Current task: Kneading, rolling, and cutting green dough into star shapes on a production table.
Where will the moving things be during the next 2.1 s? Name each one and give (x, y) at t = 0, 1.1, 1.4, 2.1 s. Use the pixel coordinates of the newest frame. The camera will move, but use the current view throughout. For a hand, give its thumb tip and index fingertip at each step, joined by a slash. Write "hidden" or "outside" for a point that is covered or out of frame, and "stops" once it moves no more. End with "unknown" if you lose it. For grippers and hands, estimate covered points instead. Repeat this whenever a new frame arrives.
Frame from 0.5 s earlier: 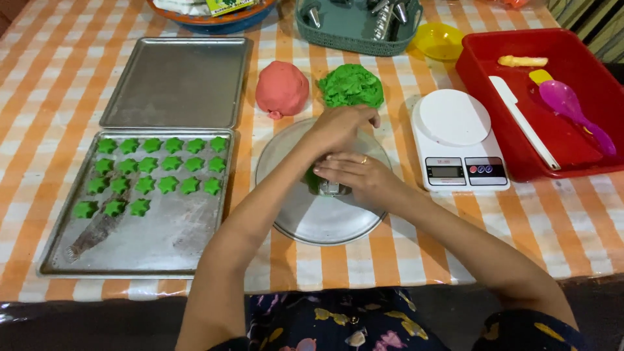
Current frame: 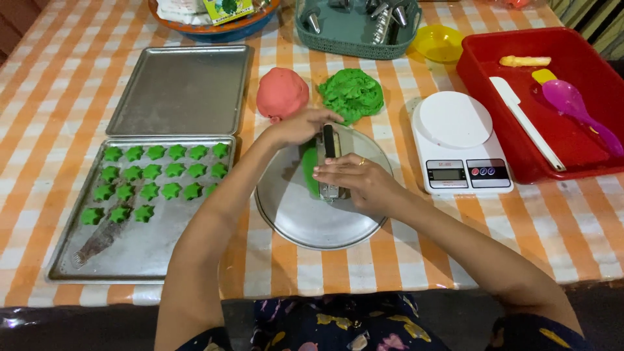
left hand: (318, 127)/(344, 120) (288, 152)/(296, 147) (311, 156)/(313, 151) (311, 188)/(312, 153)

